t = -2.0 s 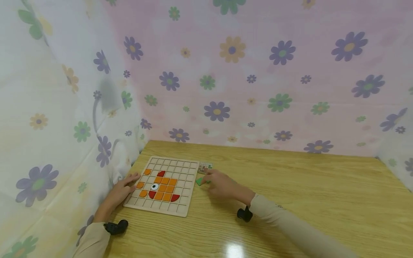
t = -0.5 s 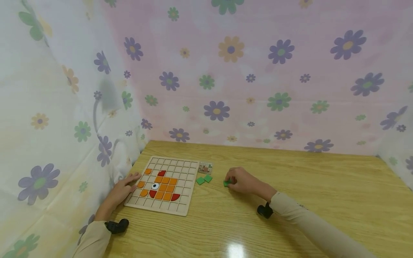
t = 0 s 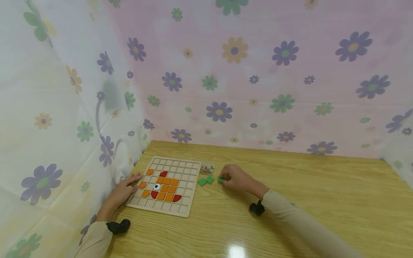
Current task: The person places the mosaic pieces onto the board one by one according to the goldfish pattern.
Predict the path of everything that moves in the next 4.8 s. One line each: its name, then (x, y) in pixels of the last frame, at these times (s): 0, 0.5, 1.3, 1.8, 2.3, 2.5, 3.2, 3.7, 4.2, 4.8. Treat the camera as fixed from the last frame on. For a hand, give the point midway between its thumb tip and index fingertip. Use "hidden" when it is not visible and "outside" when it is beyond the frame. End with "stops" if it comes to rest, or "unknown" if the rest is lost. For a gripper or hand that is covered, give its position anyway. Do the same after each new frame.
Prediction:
green mosaic tile: (221, 179) (211, 173) (194, 169) (186, 170) stops
right hand: (224, 180) (214, 174) (197, 170) (191, 173) (190, 173) (189, 174) (194, 171) (203, 174) (210, 181) (214, 184)

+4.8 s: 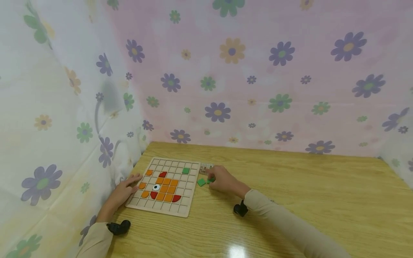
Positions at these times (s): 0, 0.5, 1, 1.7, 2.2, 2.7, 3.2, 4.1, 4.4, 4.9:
green mosaic tile: (210, 180) (206, 177) (199, 175) (187, 175) (182, 178) stops
right hand: (213, 184) (208, 179) (201, 177) (190, 178) (188, 180) (191, 180) (193, 181) (205, 189) stops

